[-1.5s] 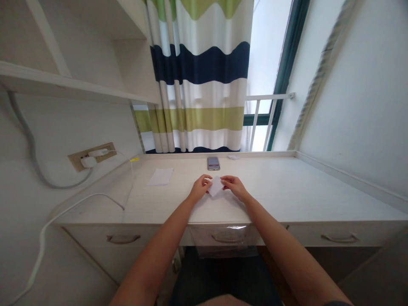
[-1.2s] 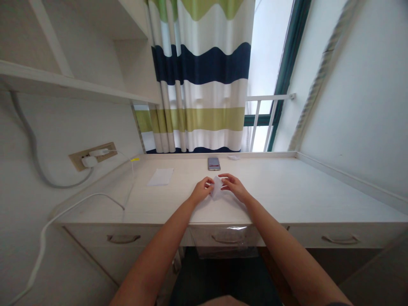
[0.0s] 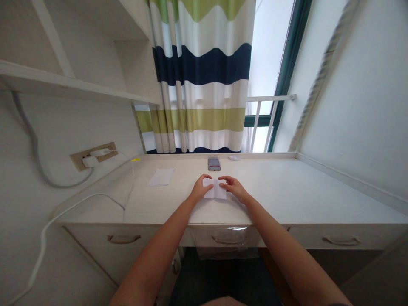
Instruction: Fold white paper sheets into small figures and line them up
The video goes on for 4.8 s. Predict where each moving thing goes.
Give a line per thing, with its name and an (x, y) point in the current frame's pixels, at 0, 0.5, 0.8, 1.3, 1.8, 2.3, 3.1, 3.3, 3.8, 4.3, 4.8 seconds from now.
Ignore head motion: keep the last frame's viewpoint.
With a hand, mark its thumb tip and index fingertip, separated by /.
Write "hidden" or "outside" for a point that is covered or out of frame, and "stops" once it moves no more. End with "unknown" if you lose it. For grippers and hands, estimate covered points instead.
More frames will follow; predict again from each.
folded white paper: (215, 190) (215, 191) (214, 191) (214, 191) (215, 192) (212, 192) (208, 190) (208, 185) (215, 187) stops
left hand: (213, 186)/(211, 180) (214, 182)/(212, 182) (213, 182)/(212, 183) (211, 179)/(212, 181) (213, 183)/(213, 183) (211, 182)/(210, 184) (210, 179)/(210, 181) (213, 181)/(213, 177) (216, 188)/(214, 181) (219, 190)/(216, 183) (220, 192)/(216, 183)
right hand: (220, 184)/(218, 180) (218, 187)/(221, 188) (218, 187)/(221, 188) (219, 186)/(222, 188) (218, 186)/(222, 188) (218, 184)/(214, 182) (215, 189)/(210, 183) (217, 186)/(213, 179) (218, 183)/(218, 181) (219, 182)/(219, 185) (220, 182)/(221, 185)

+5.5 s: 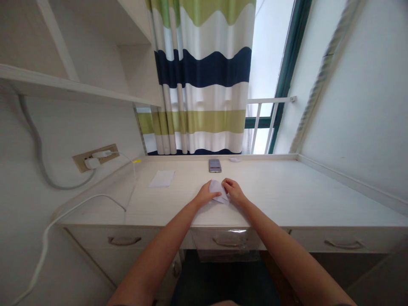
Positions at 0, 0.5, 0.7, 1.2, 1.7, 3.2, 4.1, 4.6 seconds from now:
left hand: (221, 194)/(218, 185) (219, 192)/(216, 184) (219, 192)/(216, 183) (218, 190)/(214, 182) (216, 187)/(211, 180) (216, 184)/(217, 180) (221, 190)/(217, 186) (220, 190)/(218, 185)

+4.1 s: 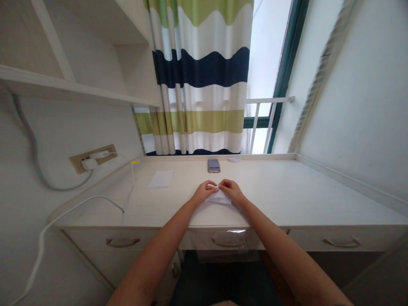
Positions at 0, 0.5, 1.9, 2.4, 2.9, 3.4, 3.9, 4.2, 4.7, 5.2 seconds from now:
folded white paper: (219, 196) (219, 195) (220, 196) (219, 197) (219, 197) (220, 194) (221, 192) (221, 190) (219, 195) (214, 186)
left hand: (219, 190)/(216, 186) (218, 190)/(217, 185) (221, 195)/(218, 186) (222, 192)/(218, 191) (221, 190)/(218, 196) (219, 187)/(219, 196) (219, 184)/(219, 191) (217, 183)/(216, 191) (221, 194)/(218, 196) (213, 183)/(212, 183)
right hand: (218, 186)/(220, 189) (218, 185)/(218, 189) (217, 186)/(219, 190) (218, 185)/(218, 189) (217, 186)/(218, 190) (220, 183)/(221, 187) (222, 181)/(223, 185) (223, 180)/(223, 184) (217, 186)/(217, 189) (216, 189)/(216, 181)

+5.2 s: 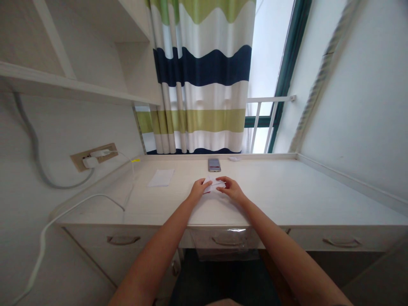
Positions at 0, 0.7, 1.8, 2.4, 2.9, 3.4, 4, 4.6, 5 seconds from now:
left hand: (213, 182)/(213, 182) (211, 181)/(212, 181) (214, 182)/(212, 177) (214, 181)/(215, 183) (213, 179)/(214, 179) (212, 179)/(213, 176) (215, 185)/(211, 177) stops
right hand: (217, 189)/(216, 180) (217, 190)/(215, 180) (219, 184)/(219, 186) (221, 181)/(220, 183) (223, 180)/(222, 181) (222, 180)/(222, 179) (220, 183)/(221, 180) (221, 181)/(222, 179) (225, 179)/(224, 182)

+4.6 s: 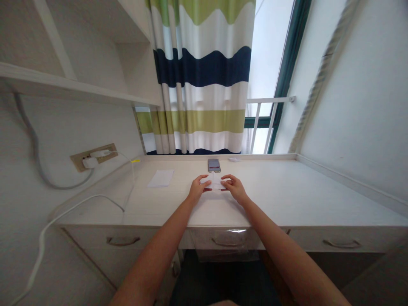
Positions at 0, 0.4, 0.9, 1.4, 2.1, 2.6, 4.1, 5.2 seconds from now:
left hand: (212, 182)/(209, 176) (210, 179)/(209, 175) (213, 182)/(212, 179) (213, 182)/(212, 177) (212, 181)/(211, 177) (212, 182)/(212, 177) (215, 183)/(217, 186) (215, 186)/(214, 184)

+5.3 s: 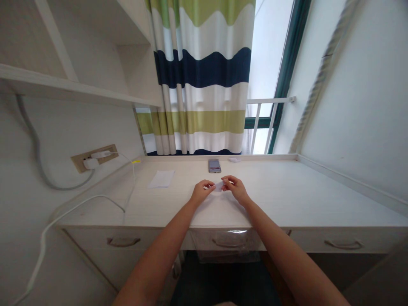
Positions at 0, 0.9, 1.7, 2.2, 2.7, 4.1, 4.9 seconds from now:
right hand: (224, 180)/(222, 180) (219, 187)/(221, 177) (221, 187)/(220, 183) (220, 189)/(217, 186) (220, 189)/(218, 187) (221, 183)/(221, 184) (221, 182)/(221, 185)

